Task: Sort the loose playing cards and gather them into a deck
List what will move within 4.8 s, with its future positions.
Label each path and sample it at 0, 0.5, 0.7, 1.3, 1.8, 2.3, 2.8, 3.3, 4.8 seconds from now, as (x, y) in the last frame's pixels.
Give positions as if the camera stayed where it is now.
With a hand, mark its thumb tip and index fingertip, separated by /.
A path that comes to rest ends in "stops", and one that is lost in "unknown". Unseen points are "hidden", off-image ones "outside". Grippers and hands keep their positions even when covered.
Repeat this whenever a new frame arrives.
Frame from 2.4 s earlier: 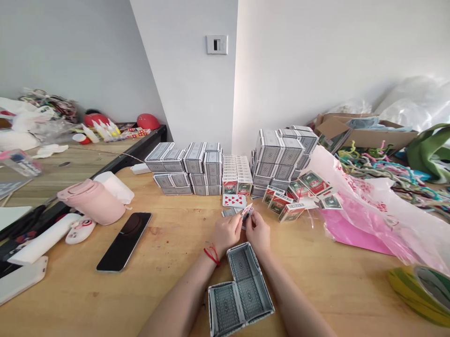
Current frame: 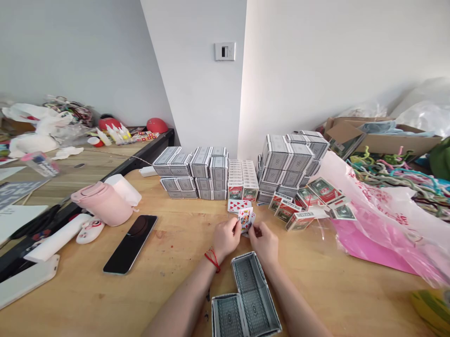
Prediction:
left hand: (240, 224)/(238, 232) (244, 228)/(240, 235) (242, 227)/(240, 234) (245, 232)/(241, 238) (240, 223)/(235, 232) (238, 222)/(233, 232) (241, 225)/(239, 231) (247, 224)/(245, 224) (238, 218)/(236, 211)
right hand: (251, 227)/(251, 230) (254, 226)/(253, 228) (255, 226)/(254, 222) (254, 225)/(252, 223) (258, 219)/(250, 220) (251, 222)/(240, 224) (248, 225)/(245, 238) (241, 232)/(240, 240) (250, 224)/(251, 210)

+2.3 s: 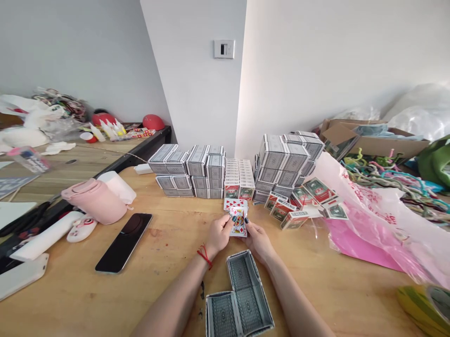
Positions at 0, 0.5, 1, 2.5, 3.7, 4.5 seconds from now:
left hand: (234, 221)/(229, 231) (237, 224)/(235, 230) (243, 223)/(241, 223) (234, 218)/(232, 210) stops
right hand: (247, 221)/(236, 224) (244, 224)/(241, 237) (237, 231)/(236, 239) (246, 223)/(247, 210) (246, 225)/(247, 220) (248, 222)/(245, 211)

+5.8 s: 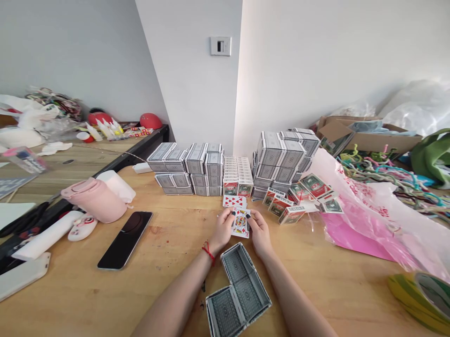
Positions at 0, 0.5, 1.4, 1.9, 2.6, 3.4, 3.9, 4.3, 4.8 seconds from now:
left hand: (235, 215)/(238, 211) (235, 216)/(238, 214) (235, 218)/(240, 212) (238, 216)/(239, 221) (238, 220)/(242, 221) (241, 218)/(239, 216) (242, 221)/(240, 220) (230, 211)/(231, 207) (230, 210)/(234, 210)
right hand: (248, 217)/(246, 213) (247, 219)/(246, 215) (247, 217)/(247, 220) (244, 217)/(244, 220) (241, 221)/(240, 223) (249, 216)/(248, 218) (250, 216)/(249, 208) (242, 220)/(243, 220) (243, 218)/(243, 216)

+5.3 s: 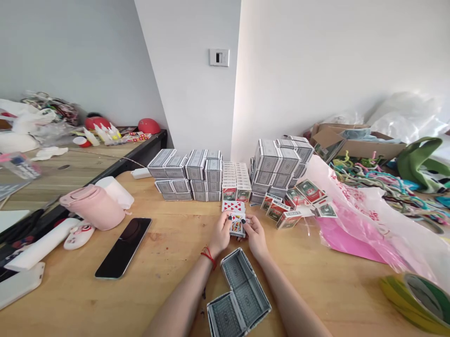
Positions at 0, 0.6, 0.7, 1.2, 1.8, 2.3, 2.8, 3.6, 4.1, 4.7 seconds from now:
small bunch of folded playing cards: (237, 224) (235, 223) (235, 223) (237, 221) (237, 222) (238, 222) (238, 224) (238, 226) (237, 233) (239, 235)
left hand: (231, 220)/(236, 217) (230, 220)/(232, 214) (230, 220)/(232, 214) (231, 220)/(233, 213) (231, 220)/(233, 214) (231, 219)/(233, 214) (232, 220)/(234, 217) (231, 222)/(235, 220) (231, 229)/(234, 229) (231, 230)/(234, 232)
right hand: (243, 222)/(243, 218) (242, 222)/(242, 219) (243, 221)/(243, 218) (245, 220)/(245, 215) (245, 220)/(245, 217) (245, 220)/(244, 216) (245, 222)/(245, 217) (244, 223)/(246, 223) (246, 229)/(246, 229) (246, 231)/(245, 231)

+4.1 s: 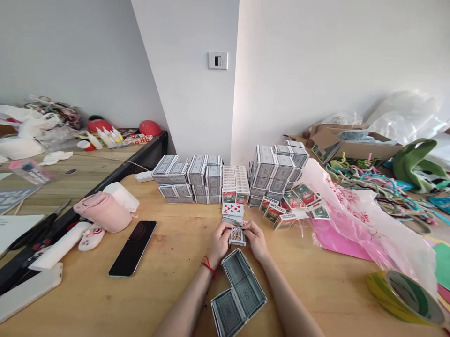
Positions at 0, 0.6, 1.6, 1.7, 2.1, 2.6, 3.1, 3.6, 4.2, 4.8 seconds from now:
small bunch of folded playing cards: (237, 233) (238, 235) (237, 249) (239, 252) (237, 245) hidden hidden hidden (237, 212) (237, 210)
left hand: (231, 230)/(233, 229) (231, 231)/(234, 232) (232, 244)/(236, 243) (234, 249)/(237, 244) (237, 243)/(241, 244) (239, 238)/(242, 240) (238, 234)/(236, 233) (236, 222)/(236, 223) (230, 217)/(232, 217) (230, 215)/(232, 216)
right hand: (245, 230)/(245, 230) (245, 232)/(244, 232) (241, 244)/(241, 244) (242, 246)/(242, 245) (244, 241)/(240, 243) (247, 234)/(248, 238) (245, 234)/(246, 233) (247, 222)/(246, 223) (245, 217)/(242, 218) (245, 215)/(243, 216)

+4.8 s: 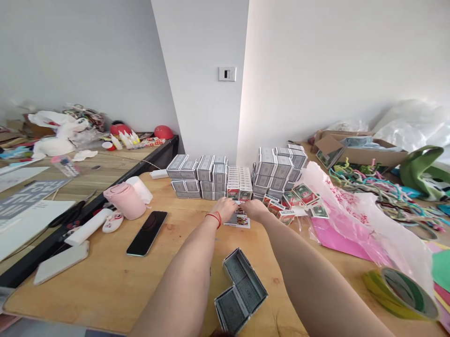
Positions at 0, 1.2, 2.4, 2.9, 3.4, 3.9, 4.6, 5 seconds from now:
small bunch of folded playing cards: (239, 206) (237, 212) (241, 212) (241, 217) (244, 209) stops
left hand: (233, 210)/(234, 212) (232, 210)/(234, 215) (236, 210)/(238, 214) (238, 214)/(243, 216) (236, 211)/(236, 212) (244, 222)/(242, 219) stops
right hand: (247, 211)/(244, 213) (239, 213)/(239, 219) (248, 213)/(246, 208) (244, 214)/(241, 212) (257, 209)/(257, 209) (252, 209)/(247, 210) (247, 213)/(246, 207) (245, 215)/(245, 208)

